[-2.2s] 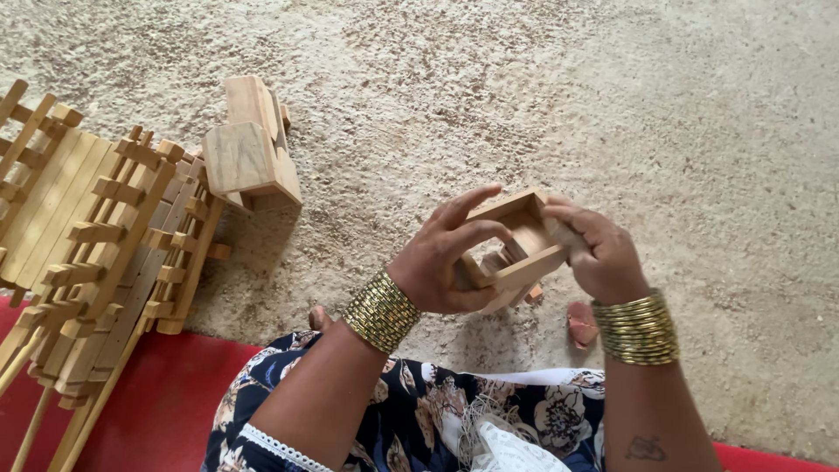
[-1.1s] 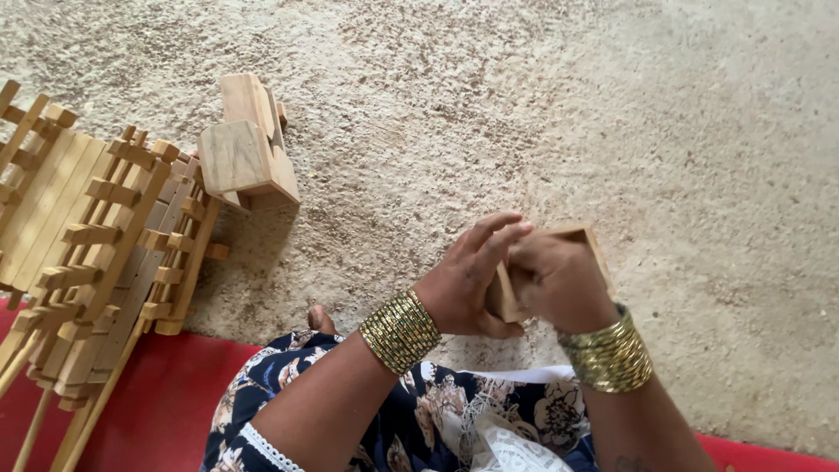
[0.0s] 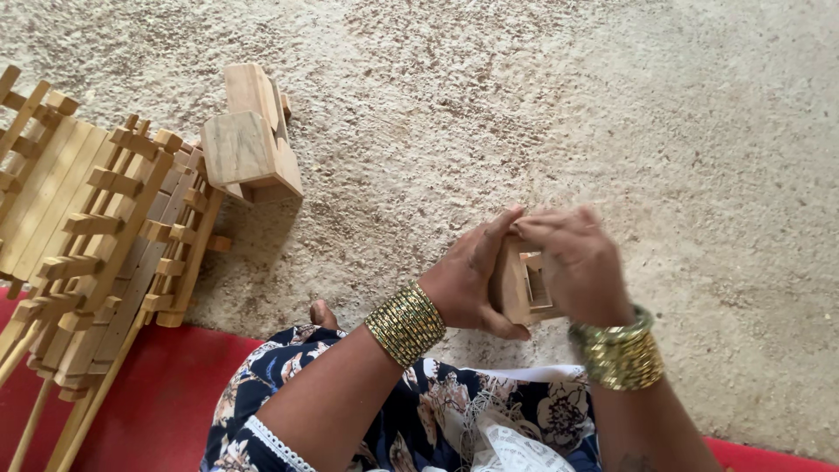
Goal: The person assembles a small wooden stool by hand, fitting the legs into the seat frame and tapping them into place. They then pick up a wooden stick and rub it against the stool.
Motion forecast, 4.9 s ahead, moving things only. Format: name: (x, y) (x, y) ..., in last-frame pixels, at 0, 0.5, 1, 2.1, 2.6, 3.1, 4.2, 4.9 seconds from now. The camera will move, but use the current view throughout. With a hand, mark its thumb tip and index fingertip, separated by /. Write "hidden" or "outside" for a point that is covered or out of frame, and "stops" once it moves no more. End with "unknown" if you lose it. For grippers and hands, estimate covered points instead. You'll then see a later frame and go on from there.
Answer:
pale wooden toy truck body: (527, 282) (542, 262) (503, 230) (504, 225) (514, 229) (511, 228) (492, 225) (489, 256)
reddish sandpaper piece: hidden (587, 203) (577, 221) (564, 215) (562, 201) (560, 186) (531, 224) (540, 257)
left hand: (522, 347)/(515, 204) (514, 321)/(513, 206) (467, 246)/(450, 173) (468, 237)/(457, 218) (481, 245)/(469, 232) (480, 238)/(464, 228) (497, 279)/(487, 241) (494, 289)/(473, 255)
right hand: (544, 234)/(526, 235) (601, 225)/(578, 212) (586, 221)/(572, 213) (556, 221)/(550, 205) (561, 215)/(557, 194) (569, 215)/(560, 194) (524, 247)/(527, 236) (542, 280)/(538, 259)

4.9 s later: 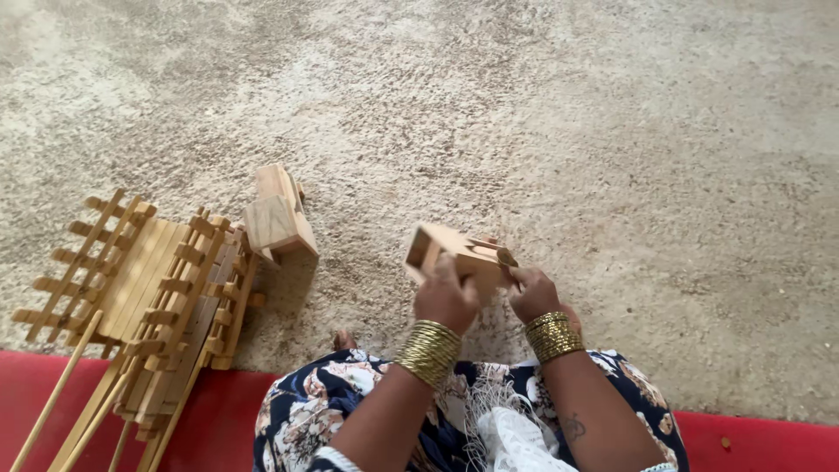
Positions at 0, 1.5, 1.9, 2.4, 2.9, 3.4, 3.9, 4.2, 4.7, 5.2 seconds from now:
pale wooden toy truck body: (459, 260) (421, 228) (417, 236) (412, 234) (414, 227) (415, 227) (413, 220) (418, 220) (422, 220) (426, 219)
reddish sandpaper piece: (509, 265) (444, 258) (456, 244) (434, 259) (434, 256) (440, 240) (426, 228) (436, 226) hidden hidden
left hand: (467, 283)/(448, 261) (395, 230)/(410, 221) (390, 229)/(404, 218) (381, 230)/(398, 219) (393, 227)/(411, 221) (394, 229)/(413, 221) (391, 226)/(414, 216) (409, 229)/(421, 222) (420, 229)/(435, 225) (421, 229)/(436, 227)
right hand: (514, 282)/(507, 267) (444, 278)/(429, 266) (463, 268)/(451, 248) (446, 273)/(435, 275) (442, 278)/(430, 266) (446, 257)/(440, 245) (425, 251)/(419, 239) (447, 243)/(440, 226) (450, 250)/(443, 225) (453, 252)/(447, 230)

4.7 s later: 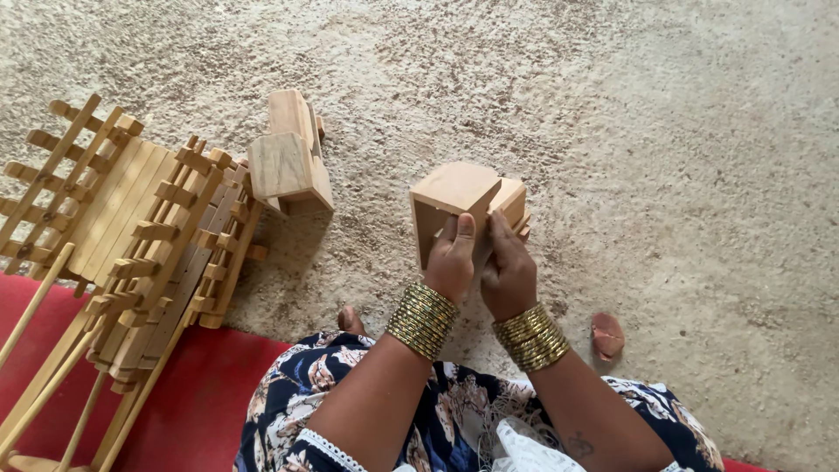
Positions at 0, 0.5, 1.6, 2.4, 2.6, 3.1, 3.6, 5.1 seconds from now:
pale wooden toy truck body: (467, 203) (473, 204) (442, 215) (449, 216) (461, 211) (462, 229) (453, 233) (454, 241)
reddish sandpaper piece: hidden hidden (479, 222) (502, 230) (502, 224) (501, 205) (475, 215) (492, 224)
left hand: (464, 215)/(481, 210) (466, 217)/(482, 213) (430, 213)/(418, 191) (459, 217)/(446, 192) (501, 253)/(482, 223) (424, 216)/(444, 220) (418, 216)/(442, 219) (434, 211)/(456, 227)
right hand: (496, 248)/(494, 215) (497, 248)/(495, 220) (491, 254)/(477, 223) (511, 248)/(501, 220) (493, 243)/(485, 230) (509, 232)/(499, 205) (490, 233)/(477, 214) (497, 232)/(495, 217)

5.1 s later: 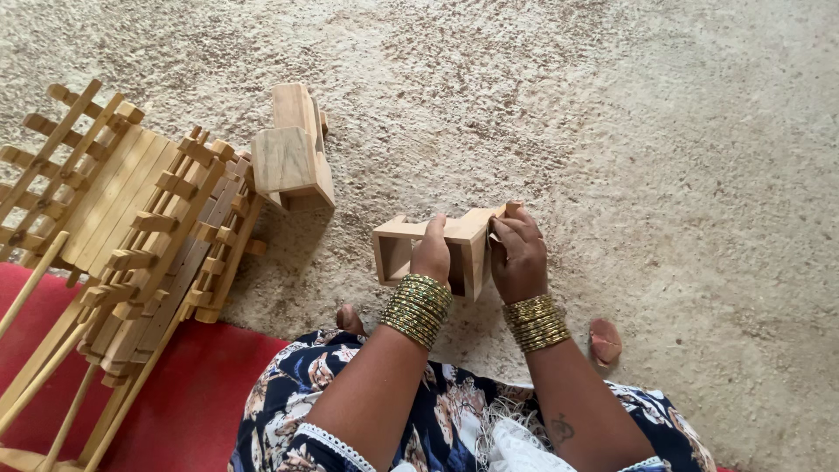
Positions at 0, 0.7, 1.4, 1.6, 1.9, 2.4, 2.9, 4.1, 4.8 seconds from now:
pale wooden toy truck body: (456, 244) (450, 243) (454, 243) (452, 242) (449, 238) (452, 241) (454, 240) (457, 237) (449, 224)
reddish sandpaper piece: (496, 228) (479, 223) (504, 230) (477, 230) (462, 235) (486, 226) (489, 223) (479, 229) (472, 235)
left hand: (438, 213)/(458, 230) (424, 212)/(452, 226) (431, 210)/(455, 228) (428, 212)/(456, 225) (426, 209)/(453, 222) (429, 210)/(455, 222) (429, 210)/(454, 223) (457, 205)/(457, 231) (420, 194)/(451, 203)
right hand: (500, 236)/(498, 221) (478, 244)/(474, 226) (506, 243)/(501, 217) (485, 245)/(473, 226) (470, 250)/(459, 233) (493, 245)/(486, 222) (493, 239)/(483, 220) (490, 244)/(476, 233) (482, 263)/(471, 241)

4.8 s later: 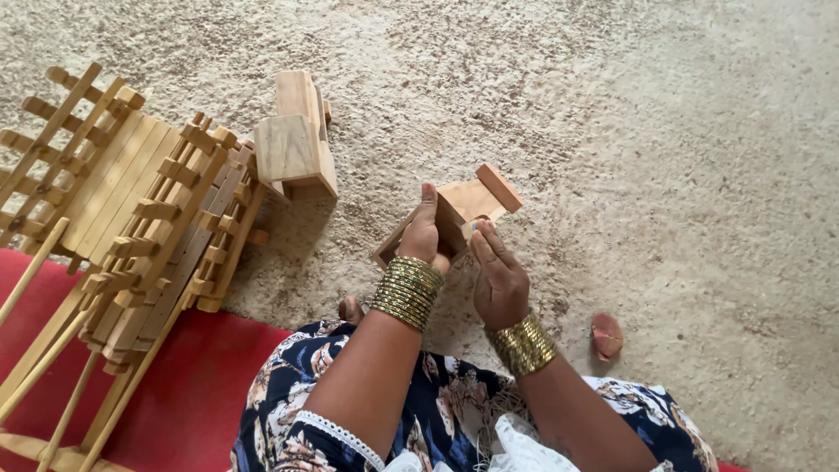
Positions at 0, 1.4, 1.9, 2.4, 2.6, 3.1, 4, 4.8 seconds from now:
pale wooden toy truck body: (454, 215) (474, 220) (470, 223) (489, 206) (493, 212) (500, 240) (373, 128) (336, 144)
reddish sandpaper piece: (477, 227) (507, 225) (496, 229) (514, 256) (521, 266) (539, 293) (436, 189) (419, 168)
left hand: (425, 185)/(456, 194) (487, 257)/(490, 231) (457, 202)/(457, 175) (488, 207)/(498, 188) (488, 211)/(495, 200) (502, 219)/(502, 231) (392, 127)/(383, 118) (369, 150)/(356, 141)
right hand: (486, 255)/(476, 233) (503, 237)/(497, 225) (502, 247)/(490, 229) (513, 246)/(508, 219) (508, 257)/(506, 228) (559, 316)/(543, 286) (447, 195)/(445, 157) (403, 177)/(413, 146)

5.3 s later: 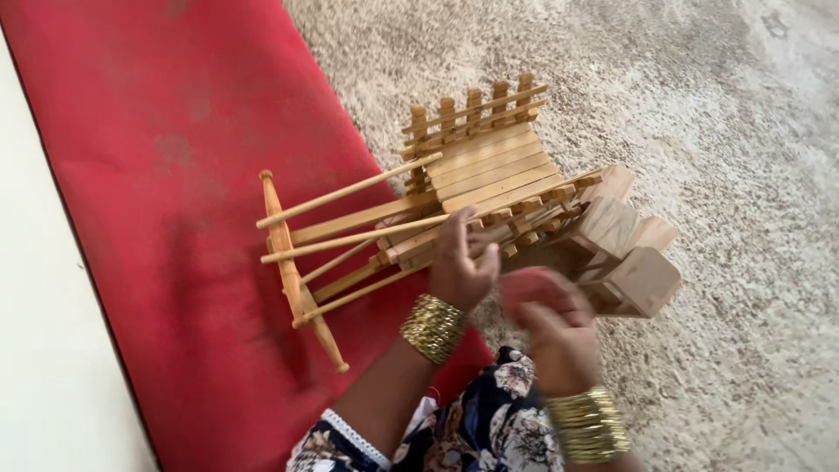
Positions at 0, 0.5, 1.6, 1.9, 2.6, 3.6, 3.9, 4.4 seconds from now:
reddish sandpaper piece: (531, 294) (454, 297) (436, 305) (433, 303) (434, 304) (632, 453) outside outside
yellow wooden toy cart with slatted bed: (490, 170) (486, 171) (371, 98) (377, 132) (369, 140) stops
grooved wooden stick: hidden hidden (469, 208) (469, 208) (469, 208) (576, 262) outside outside
left hand: (491, 247)/(474, 212) (476, 236)/(467, 216) (374, 127)/(364, 132) (374, 174)/(364, 165) (437, 262)/(437, 206) (536, 388)/(534, 361) outside outside
right hand: (525, 314)/(527, 287) (461, 303)/(463, 282) (442, 312)/(439, 294) (438, 308)/(436, 292) (441, 310)/(438, 293) (631, 464)/(631, 432) outside outside

